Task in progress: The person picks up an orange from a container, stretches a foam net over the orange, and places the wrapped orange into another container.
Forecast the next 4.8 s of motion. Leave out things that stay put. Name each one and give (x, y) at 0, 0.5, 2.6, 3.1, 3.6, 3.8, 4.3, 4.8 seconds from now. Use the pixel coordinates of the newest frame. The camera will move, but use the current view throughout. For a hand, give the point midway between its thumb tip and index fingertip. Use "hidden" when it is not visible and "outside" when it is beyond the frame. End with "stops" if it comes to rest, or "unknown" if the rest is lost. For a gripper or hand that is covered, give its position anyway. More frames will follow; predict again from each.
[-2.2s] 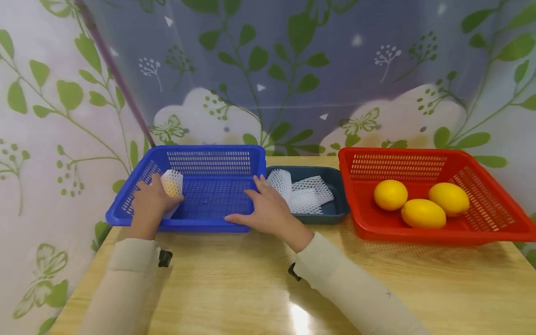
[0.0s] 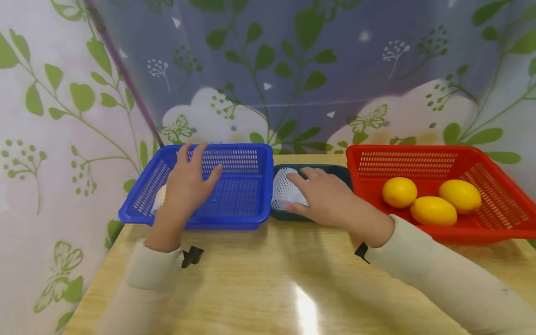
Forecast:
orange: (460, 195) (460, 195) hidden (460, 183) (453, 166) (450, 158) (411, 164) (361, 191)
left hand: (217, 155) (287, 163) (371, 212) stops
right hand: (286, 190) (345, 172) unknown

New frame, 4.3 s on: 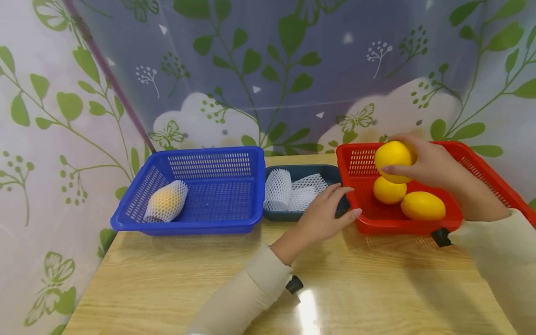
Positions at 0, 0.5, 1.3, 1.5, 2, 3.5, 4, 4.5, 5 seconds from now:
orange: (394, 161) (346, 189) (312, 213) (311, 213) (308, 215) (302, 228) (301, 235) (303, 244) (301, 252)
left hand: (351, 198) (315, 184) (304, 199) (304, 200) (306, 209) (296, 211) (300, 226) (301, 236) (299, 246)
right hand: (379, 155) (337, 185) (307, 214) (307, 213) (317, 197) (307, 222) (305, 229) (306, 237) (303, 247)

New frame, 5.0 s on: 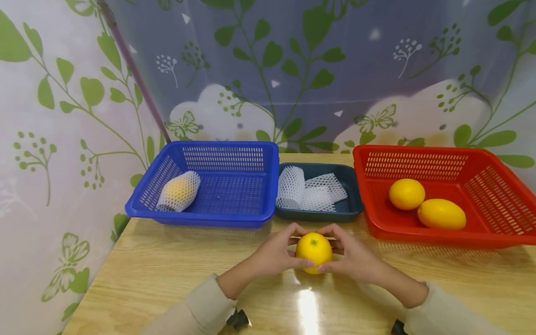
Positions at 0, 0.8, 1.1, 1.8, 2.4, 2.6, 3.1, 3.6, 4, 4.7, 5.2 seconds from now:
white foam net sleeve: (291, 187) (291, 187) (291, 187) (291, 187) (291, 187) (289, 187) (289, 187) (293, 183) (299, 178) (319, 184) (313, 215)
left hand: (310, 246) (312, 246) (311, 248) (311, 249) (311, 249) (310, 250) (311, 249) (311, 250) (309, 244) (296, 216) (293, 180)
right hand: (314, 246) (312, 246) (312, 248) (306, 198) (295, 185) (295, 188) (294, 185) (302, 183) (309, 180) (330, 193) (327, 220)

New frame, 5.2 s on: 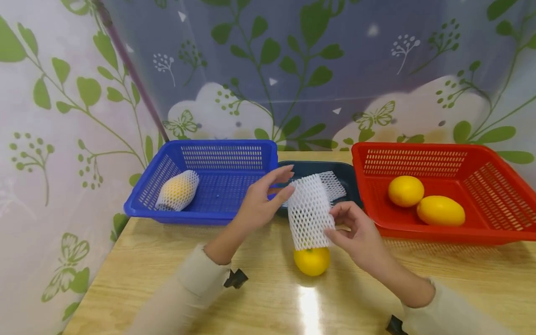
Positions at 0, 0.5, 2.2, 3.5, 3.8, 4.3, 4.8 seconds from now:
white foam net sleeve: (311, 212) (311, 219) (326, 238) (313, 254) (313, 258) (315, 254) (317, 249)
left hand: (292, 178) (294, 191) (299, 216) (293, 244) (293, 244) (296, 242) (297, 238)

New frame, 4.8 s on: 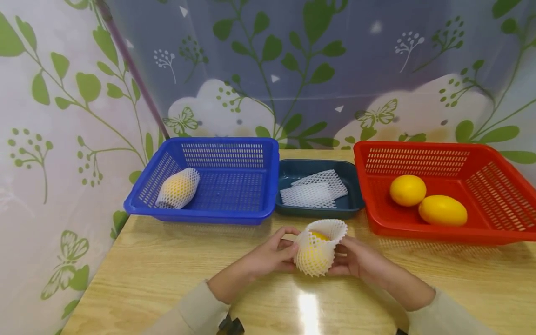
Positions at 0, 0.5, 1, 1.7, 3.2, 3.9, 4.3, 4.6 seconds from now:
orange: (315, 252) (318, 230) (317, 198) (311, 184) (316, 181) (308, 180) (312, 181) (313, 183)
white foam net sleeve: (318, 248) (321, 220) (319, 185) (314, 176) (318, 179) (309, 184) (312, 186) (313, 188)
left hand: (298, 236) (300, 214) (298, 185) (291, 170) (293, 173) (290, 172) (293, 176) (293, 177)
right hand: (325, 232) (322, 208) (320, 177) (322, 171) stops

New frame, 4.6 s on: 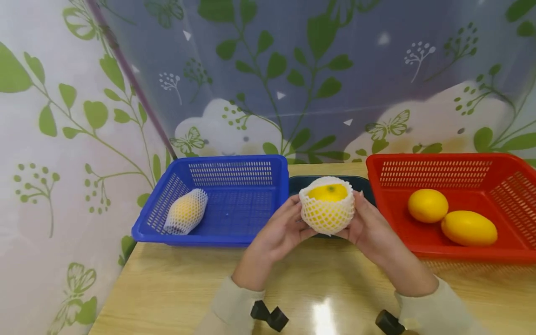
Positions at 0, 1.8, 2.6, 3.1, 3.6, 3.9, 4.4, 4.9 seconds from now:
orange: (327, 207) (325, 236) (330, 244) (327, 243) (332, 251) (332, 250) (330, 251) (323, 241)
white foam net sleeve: (327, 209) (325, 237) (330, 244) (327, 243) (332, 251) (332, 250) (330, 251) (323, 241)
left hand: (305, 198) (314, 221) (317, 231) (317, 229) (323, 235) (322, 234) (319, 237) (318, 229)

